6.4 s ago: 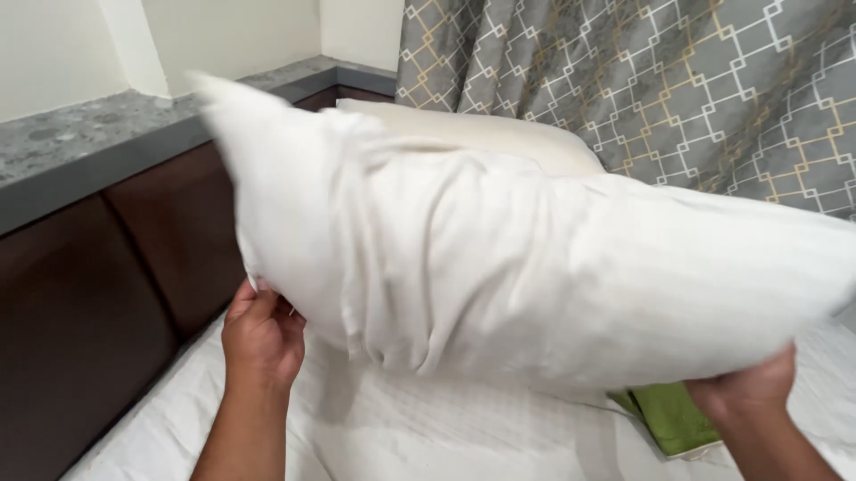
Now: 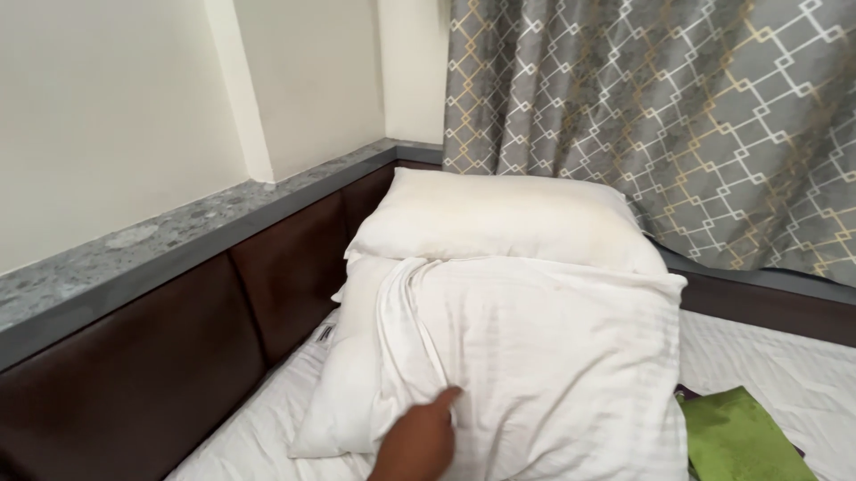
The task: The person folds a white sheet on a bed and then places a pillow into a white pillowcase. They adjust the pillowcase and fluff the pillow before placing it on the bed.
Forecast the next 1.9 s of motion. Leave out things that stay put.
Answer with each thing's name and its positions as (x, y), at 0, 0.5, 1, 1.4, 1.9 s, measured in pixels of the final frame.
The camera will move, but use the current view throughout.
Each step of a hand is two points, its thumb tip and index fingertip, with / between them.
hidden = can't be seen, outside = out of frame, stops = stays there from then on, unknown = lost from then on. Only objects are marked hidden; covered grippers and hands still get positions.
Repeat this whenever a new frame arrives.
white striped pillowcase: (535, 367) (543, 349) (533, 334) (538, 326) (540, 331)
left hand: (448, 430)/(452, 391) (414, 371)/(417, 381) (407, 352)/(416, 356) (413, 359)/(420, 364) (419, 370)/(416, 375)

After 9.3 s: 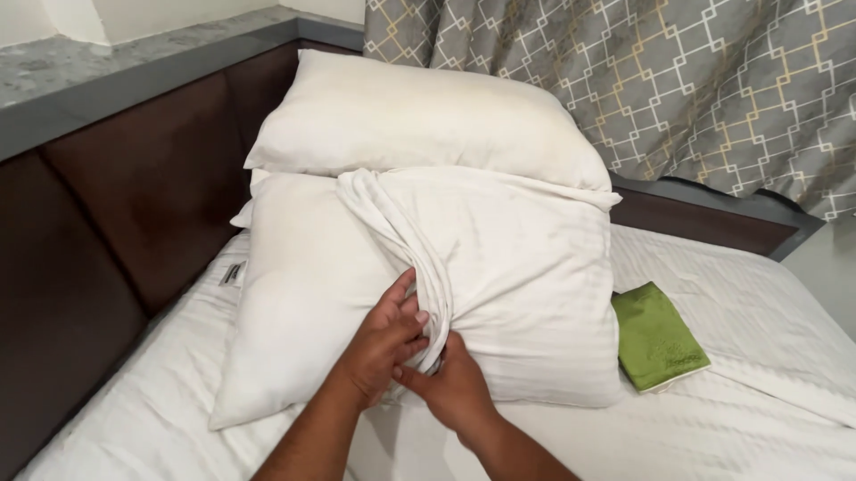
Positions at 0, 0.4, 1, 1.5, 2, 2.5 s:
white pillow: (305, 294) (313, 288) (308, 268) stops
left hand: (423, 310)/(412, 274) (388, 354)/(376, 366) (355, 320)/(358, 336) (376, 323)/(368, 348) (383, 315)/(360, 359) (387, 320)/(366, 363)
right hand: (400, 371)/(427, 334) (430, 376)/(446, 378) (445, 382)/(449, 383) (533, 412)/(535, 410) (593, 387)/(601, 399) (656, 368)/(657, 375)

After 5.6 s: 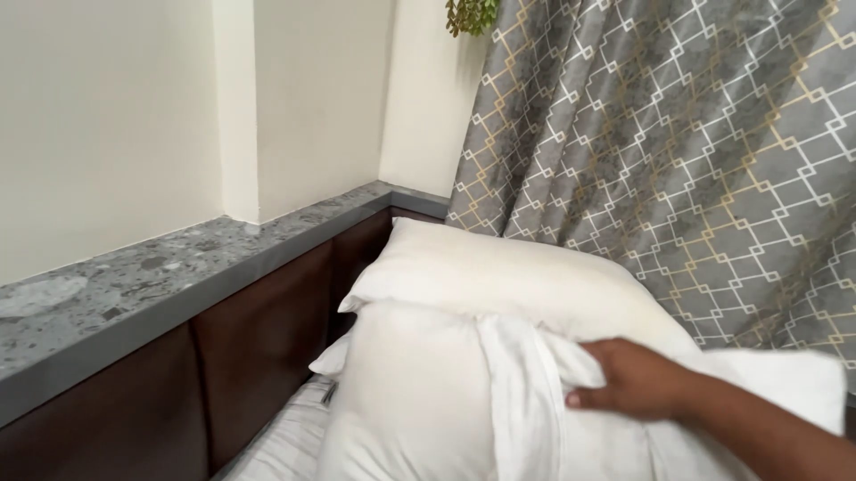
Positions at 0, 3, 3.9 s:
white pillow: hidden (343, 406) (321, 403)
white striped pillowcase: (622, 421) (518, 467) (521, 461)
right hand: (566, 406)/(557, 369) outside outside

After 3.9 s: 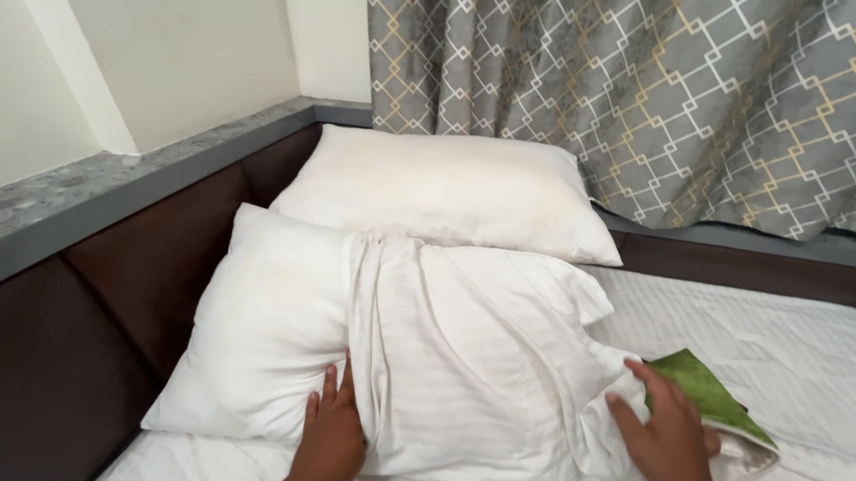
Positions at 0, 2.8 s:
white pillow: (267, 327) (284, 312)
left hand: (352, 431)/(354, 369) (389, 447)/(354, 423)
right hand: (611, 399)/(633, 364) outside

